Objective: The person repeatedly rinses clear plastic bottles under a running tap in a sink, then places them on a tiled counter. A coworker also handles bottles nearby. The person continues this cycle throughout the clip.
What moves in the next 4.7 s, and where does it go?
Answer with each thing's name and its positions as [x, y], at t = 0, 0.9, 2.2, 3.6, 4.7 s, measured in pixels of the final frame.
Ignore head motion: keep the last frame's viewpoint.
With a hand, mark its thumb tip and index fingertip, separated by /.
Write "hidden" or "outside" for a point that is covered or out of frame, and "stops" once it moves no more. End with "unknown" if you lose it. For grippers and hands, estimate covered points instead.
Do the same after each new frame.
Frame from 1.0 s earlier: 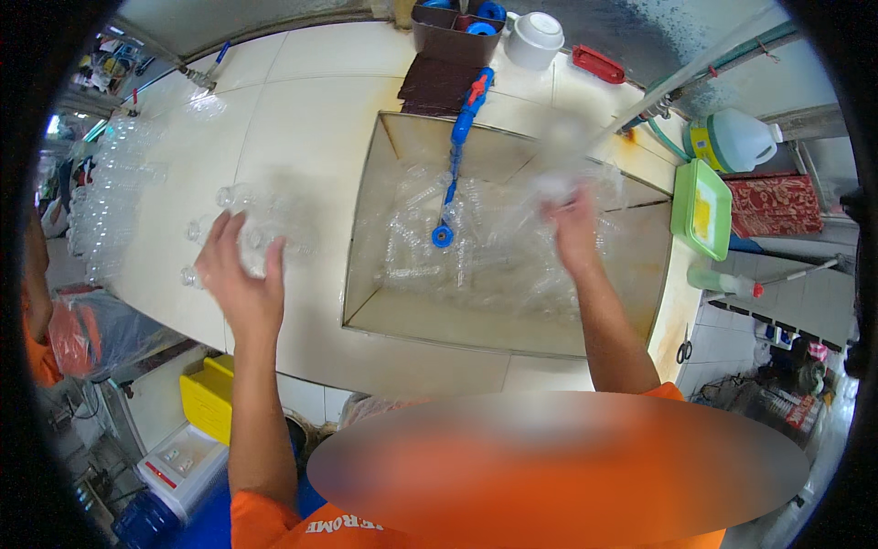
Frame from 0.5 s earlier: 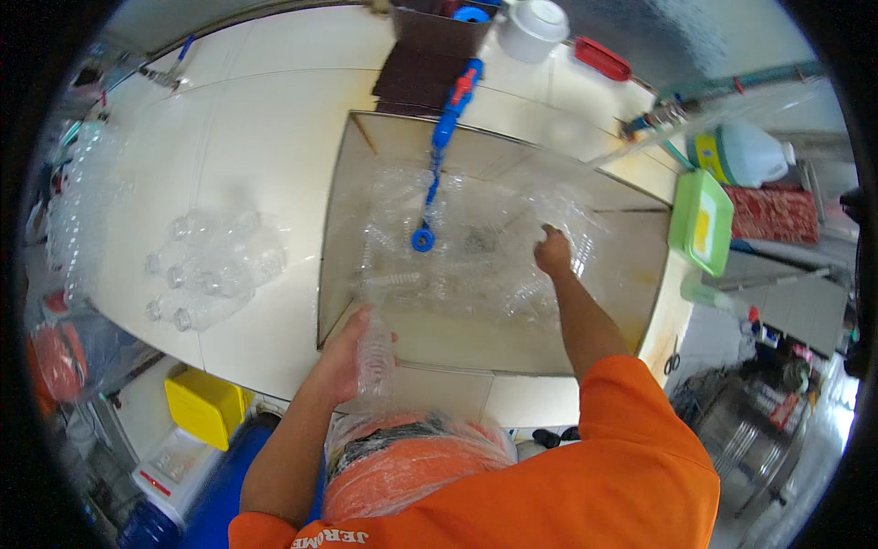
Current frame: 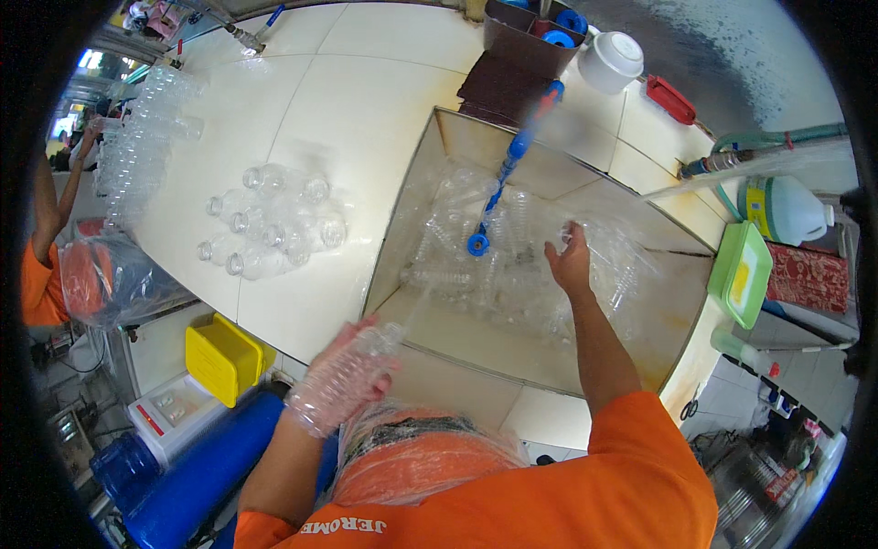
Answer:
clear plastic bottle: [343, 377] [302, 273] stops
clear plastic bottle: [562, 247] [440, 323] [312, 197] stops
clear plastic bottle: hidden hidden [637, 209] [251, 310] [245, 300]
clear plastic bottle: hidden hidden hidden [639, 201] [342, 405]
left hand: [342, 321]/[375, 315] [444, 283]/[449, 278] [338, 208]/[313, 167] [261, 306]/[232, 288] [325, 376]/[360, 364]
right hand: [551, 246]/[569, 223] [529, 239]/[522, 241] [637, 215]/[675, 197] [665, 198]/[664, 194] [520, 262]/[537, 240]

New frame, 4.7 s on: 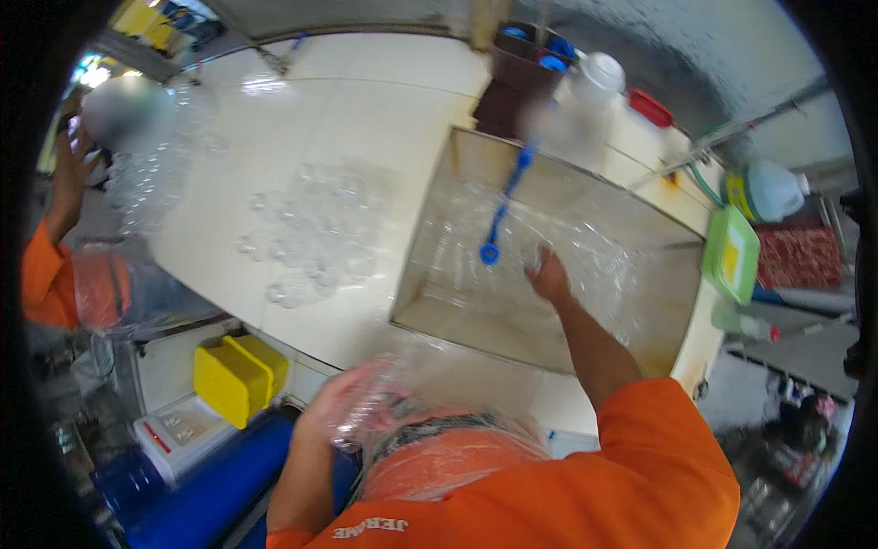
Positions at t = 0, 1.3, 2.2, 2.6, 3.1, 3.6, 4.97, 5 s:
clear plastic bottle: [535, 261] [449, 367] [378, 176] [371, 160] stops
clear plastic bottle: hidden hidden [529, 268] [466, 311] [430, 338] [379, 214] stops
clear plastic bottle: hidden hidden hidden hidden hidden [574, 251] [402, 351] [409, 336]
left hand: [361, 368]/[391, 358] [451, 314]/[453, 306] [404, 171]/[391, 132] [467, 278]/[467, 278] [432, 280]/[450, 282] [376, 238]/[368, 191] [389, 302]/[373, 276] [384, 300]/[352, 261]
right hand: [529, 268]/[542, 248] [546, 244]/[564, 248] [559, 239]/[561, 234] [538, 214]/[543, 210] [550, 259]/[544, 245] [573, 229]/[584, 219] [554, 242]/[559, 233] [558, 244]/[567, 231]

